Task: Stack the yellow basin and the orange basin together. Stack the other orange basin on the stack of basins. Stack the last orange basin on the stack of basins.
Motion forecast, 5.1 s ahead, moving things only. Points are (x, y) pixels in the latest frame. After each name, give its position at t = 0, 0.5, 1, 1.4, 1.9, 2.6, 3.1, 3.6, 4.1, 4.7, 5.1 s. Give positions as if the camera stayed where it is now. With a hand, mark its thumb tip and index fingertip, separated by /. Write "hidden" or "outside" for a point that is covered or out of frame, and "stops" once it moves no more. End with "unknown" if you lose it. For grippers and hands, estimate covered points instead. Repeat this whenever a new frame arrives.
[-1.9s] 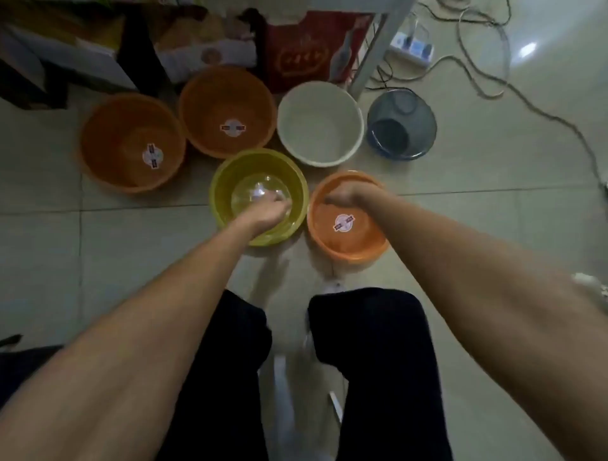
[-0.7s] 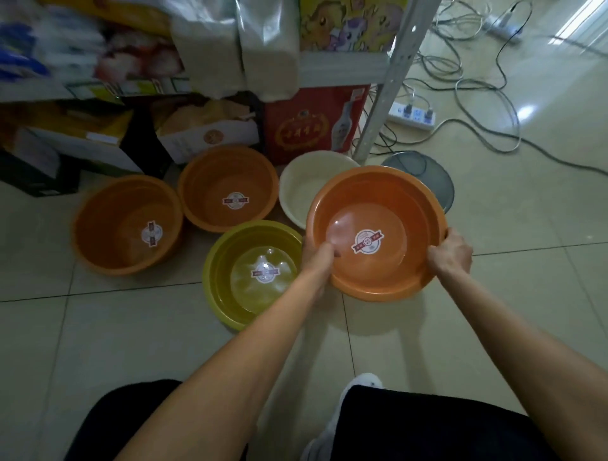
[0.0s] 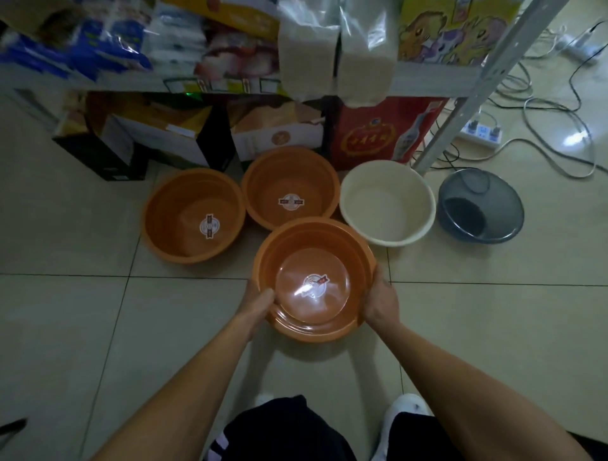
orange plastic basin: (314, 278) (317, 286) (321, 299) (321, 299) (321, 299) hidden hidden hidden hidden hidden hidden
orange plastic basin: (290, 187) (290, 187) (292, 188) (292, 187) (290, 201) (318, 309) (309, 277) (304, 270) (304, 270) (304, 270) hidden
orange plastic basin: (193, 216) (193, 216) (193, 216) (193, 216) (193, 216) (193, 216) (193, 216) (193, 216) (199, 225) (285, 243) (323, 270)
left hand: (275, 303)/(283, 284) (273, 261)/(263, 257) (270, 217)/(263, 212) (278, 209)/(265, 203) (245, 235)/(245, 226) (281, 334)/(277, 290) (276, 301)/(275, 268) (197, 252)/(194, 257) (175, 267)/(170, 259) (232, 277)/(234, 270) (281, 286)/(273, 277)
right hand: (369, 274)/(368, 271) (346, 263)/(356, 248) (313, 219)/(325, 218) (317, 213)/(321, 212) (336, 229)/(336, 213) (360, 334)/(374, 321) (334, 302)/(369, 282) (290, 274)/(314, 251) (270, 240)/(277, 251) (330, 251)/(345, 241) (368, 280)/(379, 278)

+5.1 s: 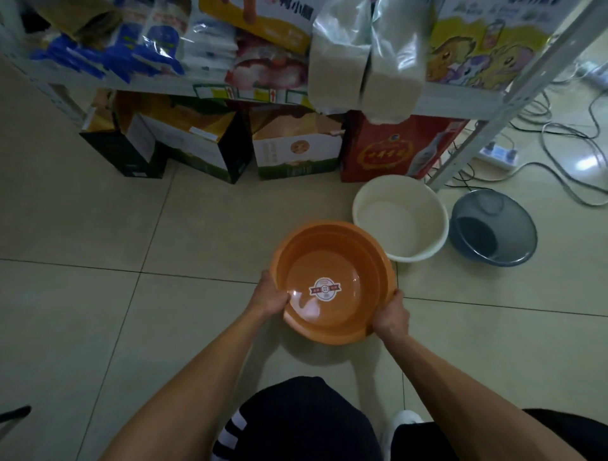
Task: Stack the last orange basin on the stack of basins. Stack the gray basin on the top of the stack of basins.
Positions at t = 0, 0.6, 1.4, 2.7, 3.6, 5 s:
orange plastic basin: (333, 281) (327, 284) (319, 254) (409, 216) (403, 222) (403, 222)
translucent gray basin: (493, 227) (493, 227) (493, 227) (493, 227) (481, 228) (397, 220)
left hand: (291, 294)/(282, 285) (309, 298)/(283, 260) (296, 265)/(270, 230) (384, 221)/(381, 216) (474, 248)/(484, 244) (374, 230)/(372, 226)
right hand: (378, 295)/(389, 294) (366, 303)/(387, 289) (362, 268)/(376, 262) (447, 239)/(452, 231) (461, 246)/(470, 245) (427, 245)/(438, 234)

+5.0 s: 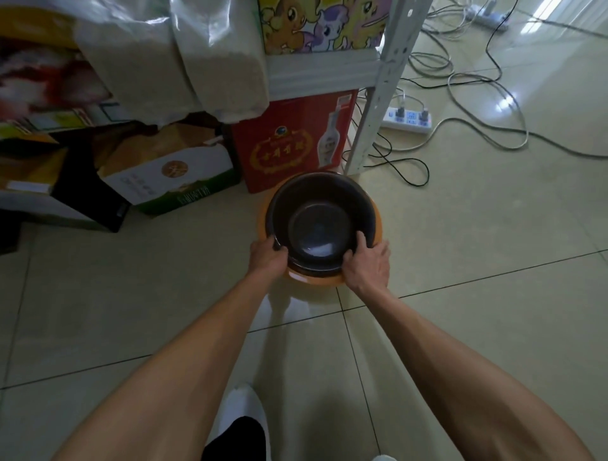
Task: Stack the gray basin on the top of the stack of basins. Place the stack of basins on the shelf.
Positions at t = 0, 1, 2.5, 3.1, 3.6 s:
orange plastic basin: (319, 230) (319, 254) hidden hidden hidden
translucent gray basin: (320, 222) (321, 251) hidden hidden hidden
left hand: (285, 249)/(285, 242) (284, 296)/(284, 295) unknown
right hand: (350, 249)/(361, 232) (342, 303)/(341, 294) unknown

